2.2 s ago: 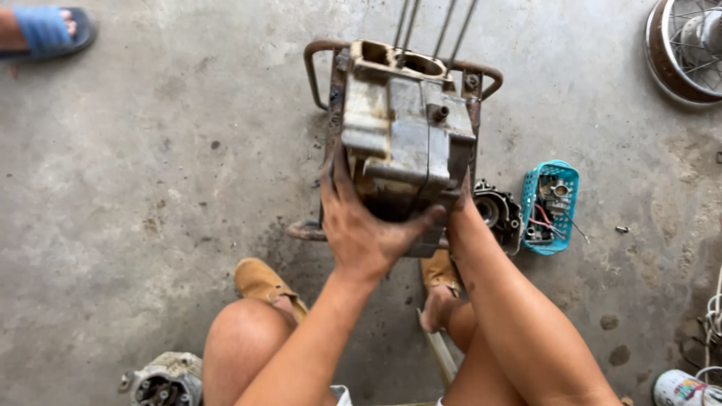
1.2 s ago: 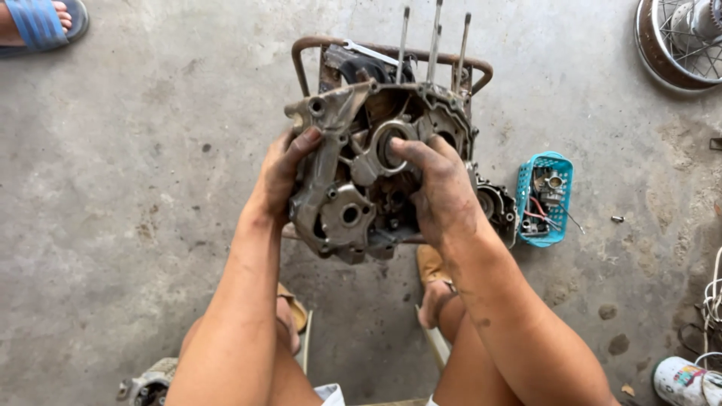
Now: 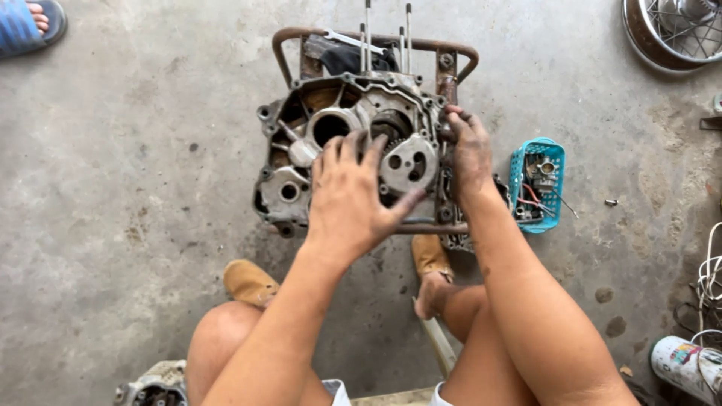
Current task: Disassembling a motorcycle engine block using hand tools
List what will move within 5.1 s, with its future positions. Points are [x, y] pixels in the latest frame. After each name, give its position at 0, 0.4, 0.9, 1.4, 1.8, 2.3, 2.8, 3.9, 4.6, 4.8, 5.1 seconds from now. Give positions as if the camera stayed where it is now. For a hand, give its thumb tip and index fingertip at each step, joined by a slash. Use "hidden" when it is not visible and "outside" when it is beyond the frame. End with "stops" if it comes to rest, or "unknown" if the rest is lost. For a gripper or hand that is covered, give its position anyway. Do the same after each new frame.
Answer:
grey metal engine crankcase: [352, 156] [337, 152] [323, 141] [309, 135] [358, 157] [369, 150] [373, 151] [363, 156] [359, 172] stops
left hand: [407, 186]/[378, 139] [407, 207]/[379, 138] [374, 213]/[331, 132] [347, 203]/[295, 124] [438, 217]/[408, 143] [358, 141]/[313, 91] [347, 144]/[297, 91] [300, 118]/[297, 95] [301, 116]/[284, 91] [308, 118]/[287, 98] [313, 118]/[293, 98]
right hand: [452, 114]/[447, 109] [434, 130]/[410, 136] [425, 130]/[407, 133] [416, 131]/[390, 126] [447, 146]/[424, 148] [460, 139]/[435, 138] [482, 125]/[458, 118] [465, 35]/[466, 37] outside/[497, 57] [417, 26]/[428, 81] [402, 28]/[401, 87]

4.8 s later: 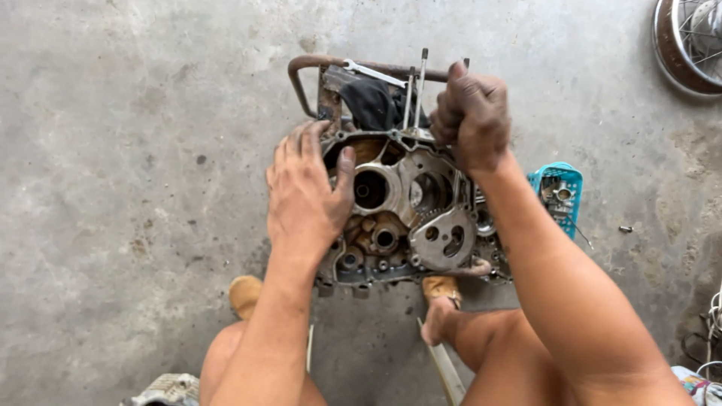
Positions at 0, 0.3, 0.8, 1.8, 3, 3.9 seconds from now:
grey metal engine crankcase: [389, 209] [393, 205] [387, 193] [377, 194] [385, 187] [384, 183]
orange-handled screwdriver: hidden hidden hidden [485, 134] [504, 140] [491, 124]
left hand: [342, 150]/[319, 127] [347, 150]/[326, 127] [388, 161]/[374, 130] [459, 218]/[412, 136] [459, 231]/[413, 142] [441, 225]/[377, 147]
right hand: [463, 67]/[468, 121] [446, 68]/[440, 124] [528, 120]/[509, 145] [493, 172]/[483, 180] [516, 205]/[510, 214] [508, 188]/[501, 195]

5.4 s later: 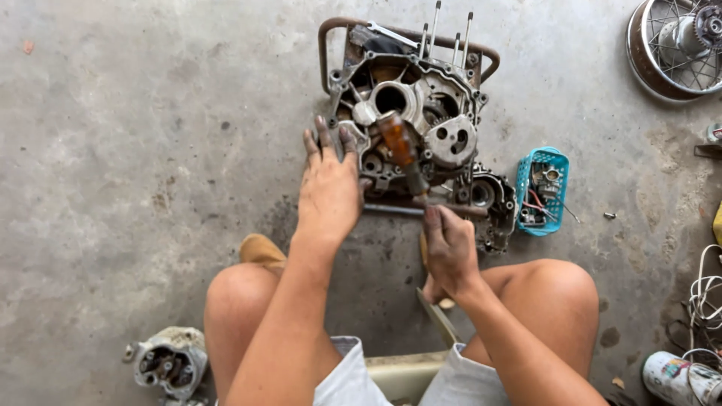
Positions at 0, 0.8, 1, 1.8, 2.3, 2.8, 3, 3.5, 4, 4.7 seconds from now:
grey metal engine crankcase: [406, 124] [412, 130] [412, 131] [411, 128] [425, 129] [429, 129] [431, 131] [428, 132] [428, 133] [422, 136]
orange-handled screwdriver: [408, 167] [447, 175] [427, 177] [414, 171] [393, 166] [389, 169] [418, 156] [386, 169] [407, 154] [400, 151]
left hand: [365, 191]/[343, 141] [371, 191]/[349, 137] [371, 189]/[350, 137] [372, 187]/[336, 126] [368, 190]/[336, 138] [371, 195]/[343, 153] [361, 193]/[347, 163] [349, 193]/[340, 159] [349, 191]/[340, 167] [393, 176]/[350, 143]
right hand: [429, 216]/[428, 243] [447, 223]/[437, 253] [438, 221]/[433, 248] [431, 215]/[421, 234] [418, 206]/[408, 198] [408, 205]/[406, 223] [420, 198]/[412, 225] [408, 204]/[410, 227] [416, 197]/[413, 223] [429, 194]/[421, 199]

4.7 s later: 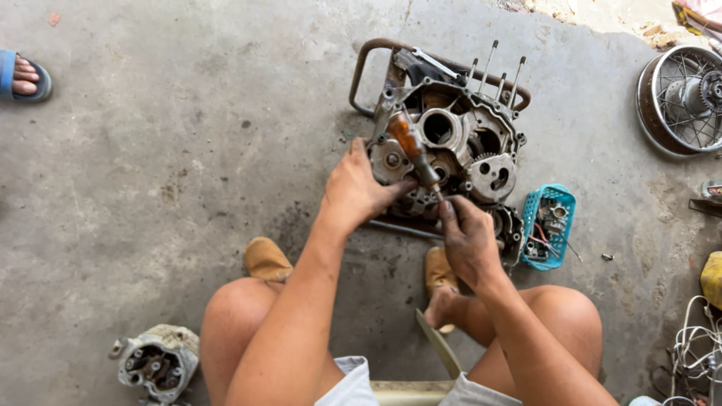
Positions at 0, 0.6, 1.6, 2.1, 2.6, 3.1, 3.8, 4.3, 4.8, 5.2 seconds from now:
grey metal engine crankcase: [446, 149] [445, 166] [443, 167] [438, 170] [433, 169] [434, 171] [425, 170] [415, 175] stops
orange-handled screwdriver: [421, 161] [438, 139] [425, 142] [411, 161] [412, 157] [444, 132] [469, 122] [475, 113] [452, 125] [472, 114]
left hand: [412, 185]/[370, 147] [420, 206]/[368, 154] [423, 199]/[366, 129] [411, 207]/[358, 144] [405, 208]/[356, 137] [431, 196]/[394, 121] [422, 185]/[389, 119] [421, 178]/[390, 117] [420, 185]/[395, 134] [420, 184]/[395, 134]
right hand: [444, 208]/[436, 212] [454, 192]/[443, 195] [451, 202]/[449, 172] [438, 208]/[432, 179] [437, 204]/[429, 205] [477, 171]/[478, 137] [512, 127]/[510, 160] [510, 128]/[503, 160] [500, 132]/[504, 166] [502, 134]/[499, 171]

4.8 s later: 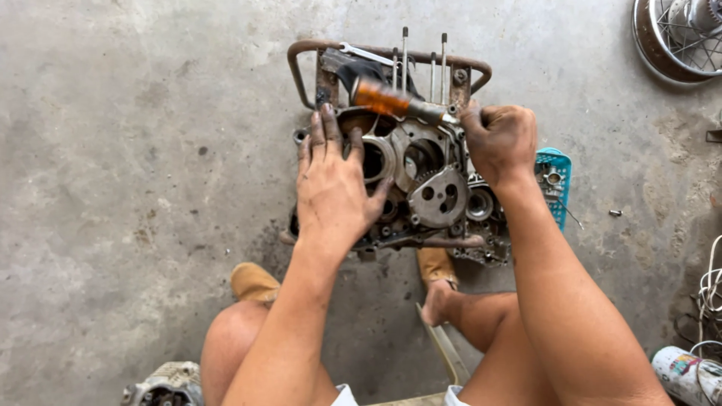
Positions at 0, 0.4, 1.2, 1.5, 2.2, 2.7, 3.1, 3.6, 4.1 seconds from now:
grey metal engine crankcase: [381, 178] [380, 176] [384, 158] [385, 157] [371, 151] [360, 150] [366, 162] stops
orange-handled screwdriver: [415, 107] [437, 91] [478, 100] [481, 100] [482, 109] [450, 128] [515, 138] [589, 188] [611, 213]
left hand: [389, 184]/[351, 132] [388, 183]/[352, 133] [368, 211]/[346, 164] [391, 235]/[340, 168] [338, 237]/[339, 154] [424, 218]/[404, 159] [500, 210]/[494, 169] [560, 238]/[555, 215] [594, 258]/[590, 239]
right hand: [470, 106]/[481, 143] [472, 108]/[476, 149] [471, 143]/[459, 166] [472, 140]/[461, 154] [470, 152]/[461, 145] [456, 172]/[444, 178] [482, 186]/[471, 177] [548, 227]/[536, 212] [586, 254]/[577, 238]

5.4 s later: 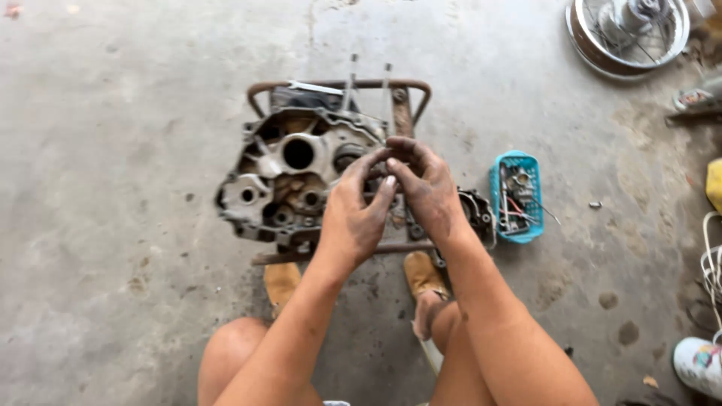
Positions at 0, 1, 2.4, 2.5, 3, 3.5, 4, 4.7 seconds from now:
grey metal engine crankcase: [307, 175] [307, 175] [314, 207] [316, 199] [302, 185] [298, 181] [312, 189] [309, 181]
silver wrench: [317, 88] [323, 116] [416, 161] [420, 160] [425, 157] [404, 129] [386, 111] [379, 104]
left hand: [391, 180]/[388, 152] [298, 110]/[298, 112] [368, 212]/[342, 168] [390, 235]/[351, 181] [386, 233]/[341, 176] [368, 210]/[321, 173] [377, 247]/[342, 180] [348, 227]/[332, 183]
right hand: [389, 162]/[390, 142] [328, 119]/[331, 110] [396, 175]/[416, 178] [399, 177]/[410, 173] [396, 166]/[414, 168] [360, 146]/[399, 141] [359, 162]/[394, 129] [361, 155]/[383, 125]

